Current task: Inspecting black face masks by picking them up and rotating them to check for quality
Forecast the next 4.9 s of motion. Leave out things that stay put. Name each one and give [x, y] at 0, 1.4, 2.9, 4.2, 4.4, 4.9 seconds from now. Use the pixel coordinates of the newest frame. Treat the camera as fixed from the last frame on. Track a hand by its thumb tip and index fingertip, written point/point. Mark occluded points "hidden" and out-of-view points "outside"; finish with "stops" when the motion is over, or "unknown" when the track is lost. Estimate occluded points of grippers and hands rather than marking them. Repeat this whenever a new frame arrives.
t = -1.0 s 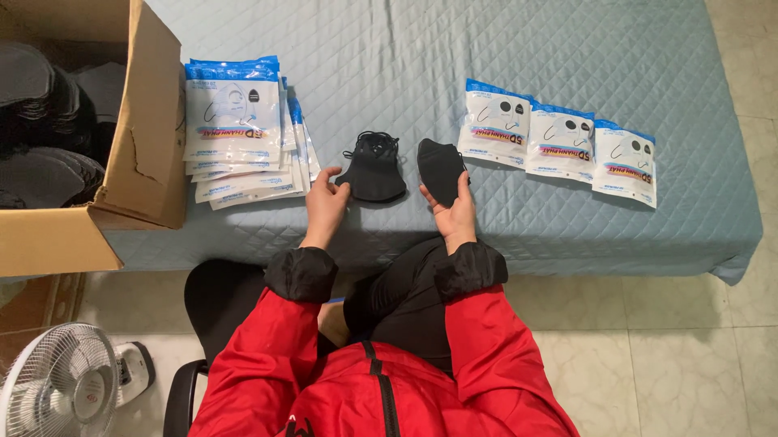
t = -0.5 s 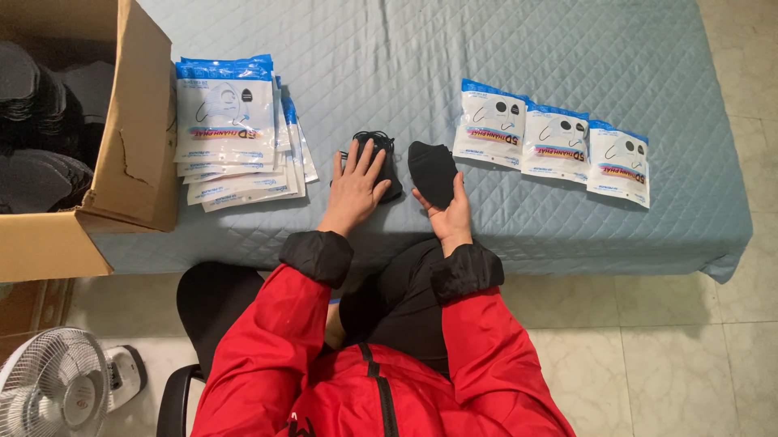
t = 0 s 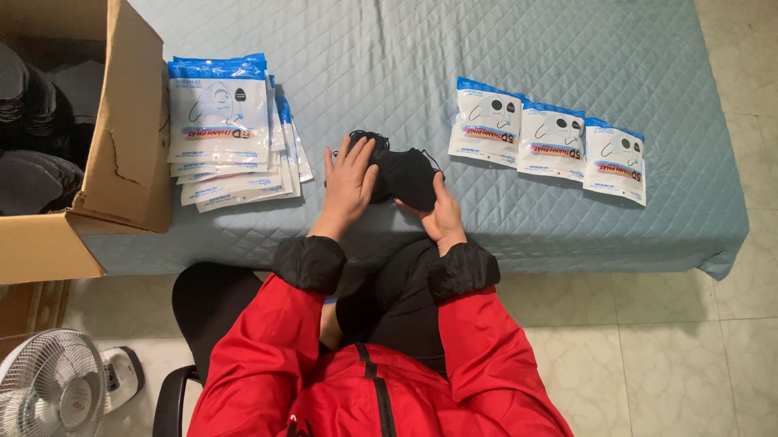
stack of black face masks: [411, 178] [432, 170] [421, 173] [423, 179] [433, 165] [427, 168]
black face mask: hidden hidden hidden [379, 158] [368, 148] [368, 175]
left hand: [376, 168]/[375, 142] [337, 178]/[338, 165] [369, 205]/[349, 159] [349, 163]/[349, 157] [340, 164]/[338, 154] [340, 184]/[338, 167]
right hand: [440, 171]/[418, 171] [460, 169]/[439, 170] [447, 169]/[427, 165] [439, 168]/[426, 169] [458, 167]/[444, 167] [458, 166]/[437, 167]

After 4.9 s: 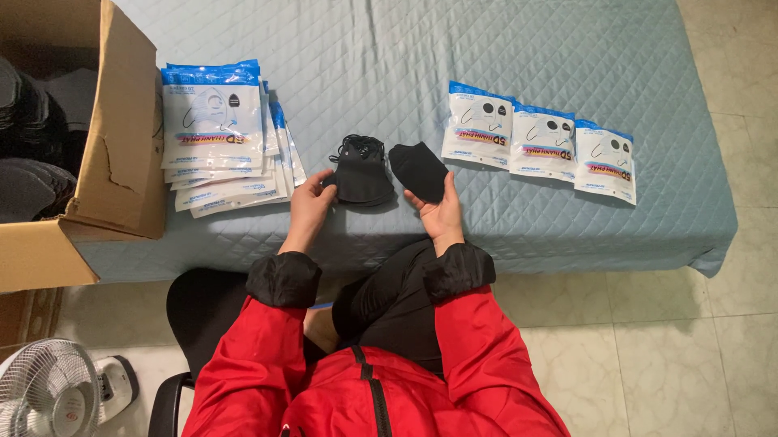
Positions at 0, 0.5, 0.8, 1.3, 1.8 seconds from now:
stack of black face masks: [419, 171] [406, 178] [405, 181] [416, 182] [423, 172]
black face mask: hidden hidden [389, 177] [381, 177] [360, 178]
left hand: [334, 189]/[331, 172] [359, 188]/[353, 165] [365, 186]/[358, 173] [349, 176]/[349, 169] [330, 185]/[335, 174]
right hand: [450, 169]/[430, 170] [428, 177]/[415, 173] [416, 181]/[408, 177] [429, 175]/[419, 174] [447, 175]/[434, 168]

